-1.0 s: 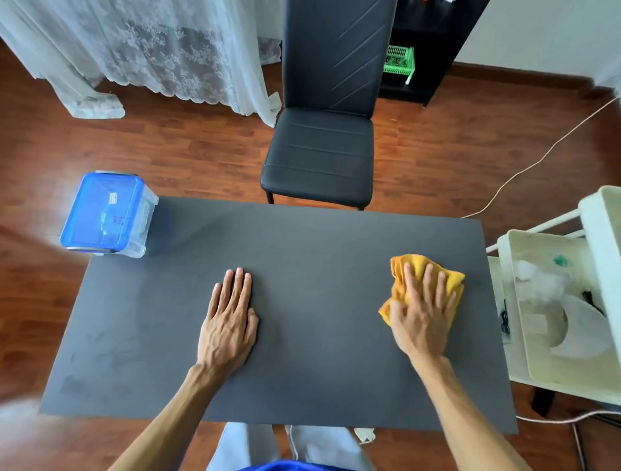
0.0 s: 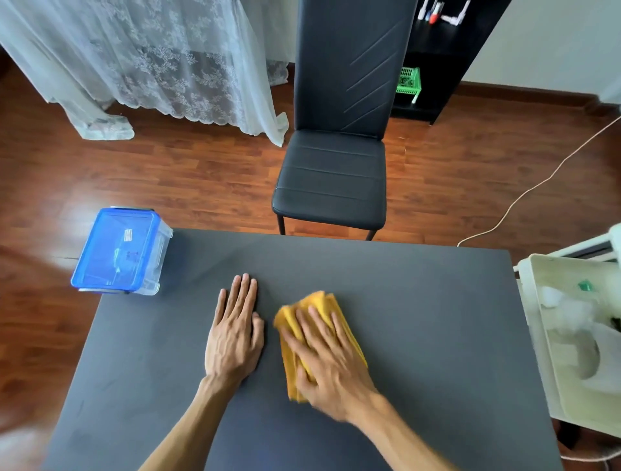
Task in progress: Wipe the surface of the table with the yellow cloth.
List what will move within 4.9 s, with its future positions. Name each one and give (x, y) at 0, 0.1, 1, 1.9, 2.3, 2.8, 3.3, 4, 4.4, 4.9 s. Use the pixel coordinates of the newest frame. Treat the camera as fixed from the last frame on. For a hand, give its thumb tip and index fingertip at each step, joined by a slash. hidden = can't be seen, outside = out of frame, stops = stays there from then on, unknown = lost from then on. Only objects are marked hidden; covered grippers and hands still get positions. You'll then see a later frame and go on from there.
yellow cloth: (316, 342) (346, 382) (367, 296) (213, 337) (265, 260) (331, 325) (359, 379) (388, 353) (468, 359) (452, 359)
left hand: (253, 314)/(249, 281) (252, 312)/(248, 281) (158, 356)/(164, 322) (156, 357)/(162, 321) (157, 355)/(161, 319) (156, 358)/(161, 322) (163, 362)/(161, 327) (278, 383)/(263, 347) (301, 369)/(290, 334) (290, 320)/(279, 288)
right hand: (302, 371)/(287, 326) (342, 414)/(319, 371) (340, 306)/(362, 279) (204, 369)/(184, 326) (242, 272)/(253, 238) (310, 329)/(332, 305) (336, 386)/(353, 356) (363, 363)/(372, 326) (449, 371)/(451, 335) (442, 380)/(432, 341)

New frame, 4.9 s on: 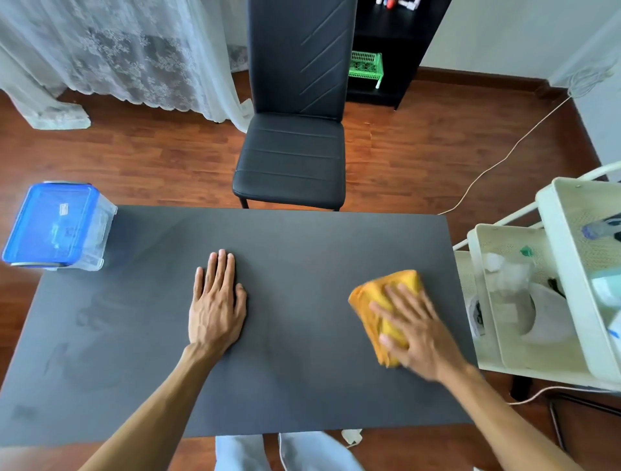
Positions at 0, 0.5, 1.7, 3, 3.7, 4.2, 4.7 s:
yellow cloth: (390, 314) (338, 331) (254, 369) (178, 363) (186, 367) (141, 330) outside
left hand: (237, 287)/(226, 258) (233, 286)/(225, 257) (90, 348)/(89, 316) (103, 342)/(111, 314) (173, 326)/(172, 314) (109, 306)/(114, 302) outside
right hand: (381, 333)/(373, 300) (337, 353)/(315, 326) (246, 401)/(232, 358) (190, 351)/(200, 318) (215, 342)/(216, 319) (191, 300)/(181, 301) (39, 370)/(28, 373)

